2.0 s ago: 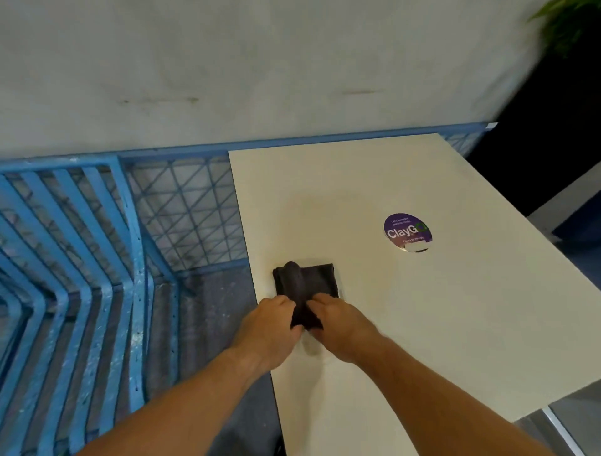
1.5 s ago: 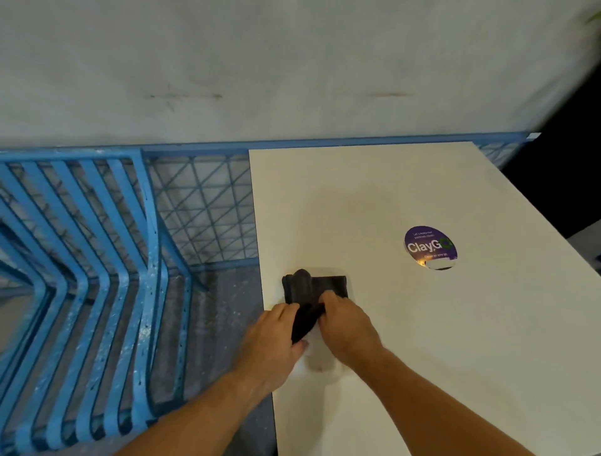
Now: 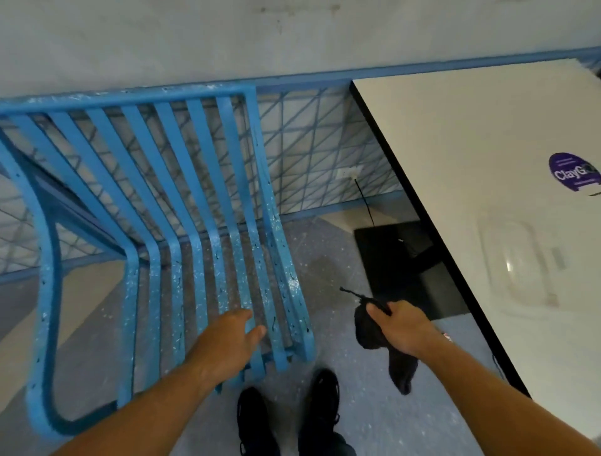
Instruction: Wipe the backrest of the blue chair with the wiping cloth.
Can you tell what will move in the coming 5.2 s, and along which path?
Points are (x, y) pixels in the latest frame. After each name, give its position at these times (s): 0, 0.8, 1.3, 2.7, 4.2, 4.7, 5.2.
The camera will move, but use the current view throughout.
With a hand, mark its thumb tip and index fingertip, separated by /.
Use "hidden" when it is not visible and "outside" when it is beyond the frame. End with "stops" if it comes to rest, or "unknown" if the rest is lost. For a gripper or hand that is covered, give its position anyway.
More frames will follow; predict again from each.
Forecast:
black wiping cloth: (380, 338) (298, 317) (290, 299) (284, 271) (274, 244) (270, 213) (272, 225)
left hand: (267, 322)/(255, 309) (259, 291)/(257, 317) (262, 274)/(262, 297) (263, 238)/(269, 246) (249, 218)/(255, 232) (240, 212)/(246, 225) (250, 201)/(256, 210)
right hand: (368, 304)/(378, 324) (293, 318)/(302, 308) (284, 308)/(298, 287) (280, 278)/(292, 263) (270, 251)/(284, 229) (267, 211)/(277, 212) (272, 210)/(276, 229)

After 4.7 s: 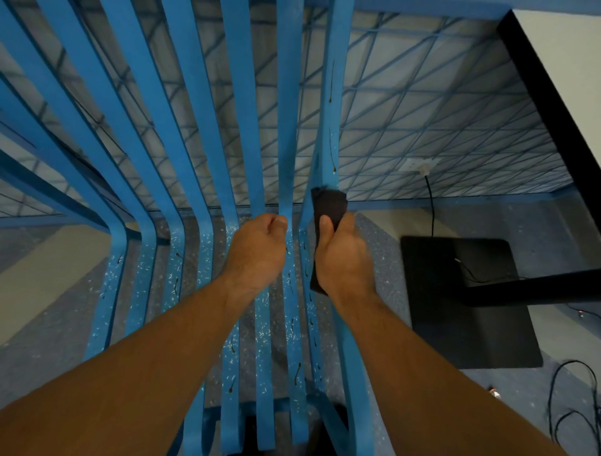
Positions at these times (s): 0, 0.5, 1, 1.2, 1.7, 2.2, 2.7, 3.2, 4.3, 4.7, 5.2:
black wiping cloth: (327, 218) (326, 238) (324, 216) (323, 182) (321, 164) (322, 139) (332, 117) (332, 118) (335, 88) (338, 88) (350, 0)
left hand: (281, 211)/(288, 235) (301, 195)/(308, 211) (302, 158)/(314, 173) (287, 167)/(298, 184) (334, 227)/(339, 231) (339, 234)/(337, 240) (347, 250)/(340, 249) (351, 220)/(340, 228) (256, 80)/(230, 81) (261, 19)/(256, 25) (261, 29)/(250, 29)
right hand: (324, 217)/(337, 216) (333, 215)/(330, 242) (326, 200)/(323, 212) (330, 162)/(326, 187) (322, 156)/(323, 162) (323, 125)/(331, 123) (331, 108)/(342, 97) (335, 102)/(334, 111) (347, 62)/(338, 83) (347, 67)/(342, 74) outside

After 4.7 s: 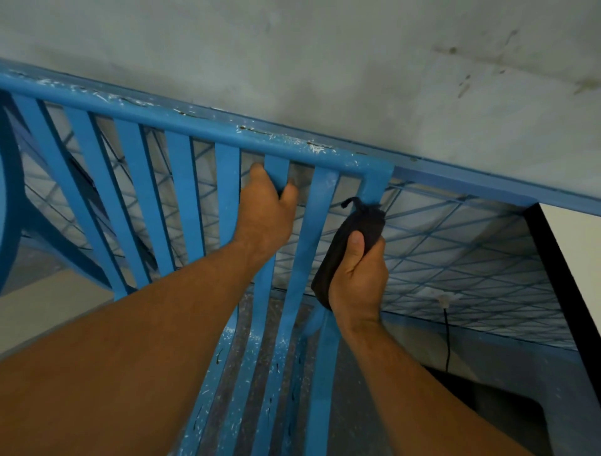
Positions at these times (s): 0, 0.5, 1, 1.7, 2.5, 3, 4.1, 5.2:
black wiping cloth: (349, 243) (372, 180) (345, 175) (338, 174) (333, 170) (337, 173) (285, 158) (256, 149)
left hand: (290, 175)/(282, 182) (289, 181)/(280, 179) (289, 182)/(278, 175) (289, 185)/(276, 174) (289, 185)/(280, 175) (291, 190)/(276, 181) (195, 150)/(181, 163) (198, 152)/(180, 164)
right hand: (360, 232)/(358, 227) (398, 152)/(376, 165) (323, 183)/(337, 152) (329, 186)/(315, 120) (306, 170)/(335, 167) (327, 166)/(334, 138) (258, 141)/(304, 160) (248, 159)/(270, 128)

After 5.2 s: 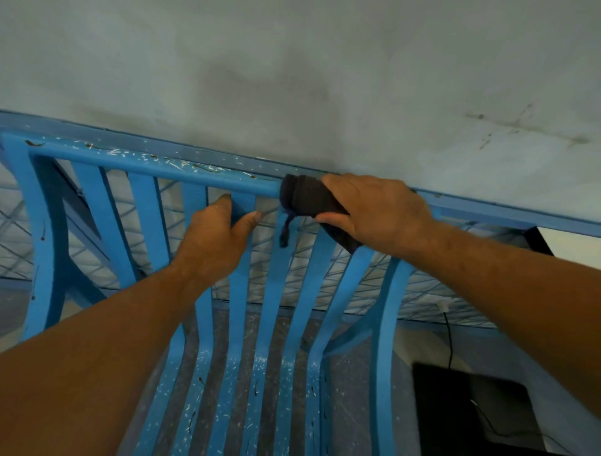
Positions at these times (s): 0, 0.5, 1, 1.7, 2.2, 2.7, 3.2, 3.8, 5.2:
black wiping cloth: (316, 203) (361, 211) (324, 309) (330, 323) (279, 250) (317, 280) (303, 324) (359, 330) (298, 203)
left hand: (260, 207)/(242, 219) (259, 208)/(242, 222) (258, 208)/(237, 226) (257, 208)/(240, 226) (257, 207)/(238, 223) (257, 208)/(240, 225) (257, 208)/(239, 224) (257, 208)/(240, 226) (222, 224)/(221, 220)
right hand: (315, 214)/(324, 182) (379, 242)/(362, 211) (335, 343)/(331, 302) (340, 334)/(344, 300) (281, 288)/(275, 253) (331, 301)/(332, 264) (317, 333)/(307, 306) (401, 294)/(347, 275) (295, 209)/(299, 172)

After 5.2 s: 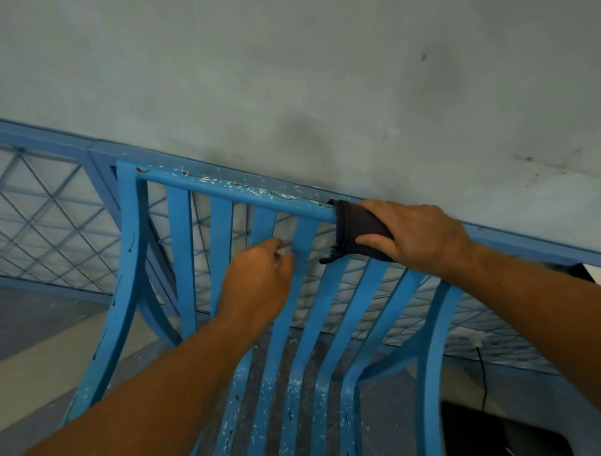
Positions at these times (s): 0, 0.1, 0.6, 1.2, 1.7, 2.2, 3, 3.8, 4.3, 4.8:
black wiping cloth: (359, 230) (353, 229) (339, 220) (322, 220) (311, 217) (306, 224) (283, 215) (269, 205) (238, 204) (227, 205)
left hand: (289, 245)/(285, 242) (263, 249)/(261, 247) (227, 218)/(193, 206) (240, 213)/(219, 219) (238, 212)/(218, 217) (238, 213)/(217, 220) (239, 213)/(218, 218) (190, 212)/(176, 216) (190, 216)/(173, 217) (190, 218)/(174, 218)
right hand: (360, 236)/(359, 202) (355, 240)/(355, 200) (341, 223)/(345, 200) (324, 224)/(323, 192) (296, 216)/(322, 215) (305, 228)/(294, 184) (268, 213)/(295, 212) (256, 208)/(277, 192) (216, 193)/(256, 203) (205, 201)/(232, 195)

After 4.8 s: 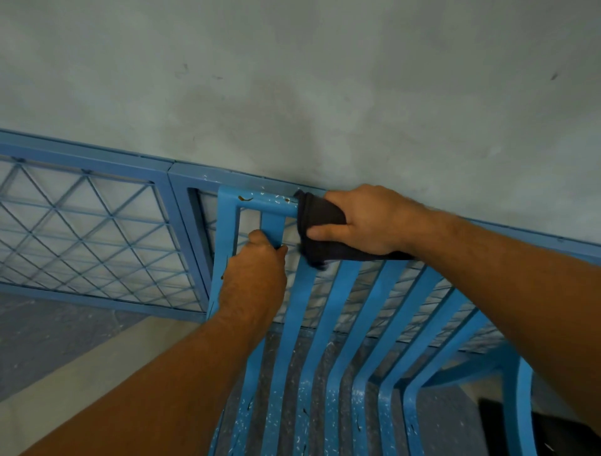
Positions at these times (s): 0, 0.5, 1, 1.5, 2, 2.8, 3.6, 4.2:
black wiping cloth: (326, 230) (320, 226) (300, 221) (253, 203) (245, 198) (245, 208) (285, 217) (330, 228)
left hand: (281, 243)/(262, 242) (285, 241)/(263, 241) (239, 216)/(227, 215) (238, 223)/(230, 222) (240, 217)/(227, 220) (239, 220)/(230, 225) (243, 215)/(227, 218) (244, 216)/(223, 223)
right hand: (309, 229)/(325, 218) (316, 227)/(309, 190) (306, 222)/(307, 191) (236, 193)/(270, 190) (235, 170)/(266, 196) (216, 165)/(253, 198) (271, 220)/(302, 203) (329, 233)/(328, 198)

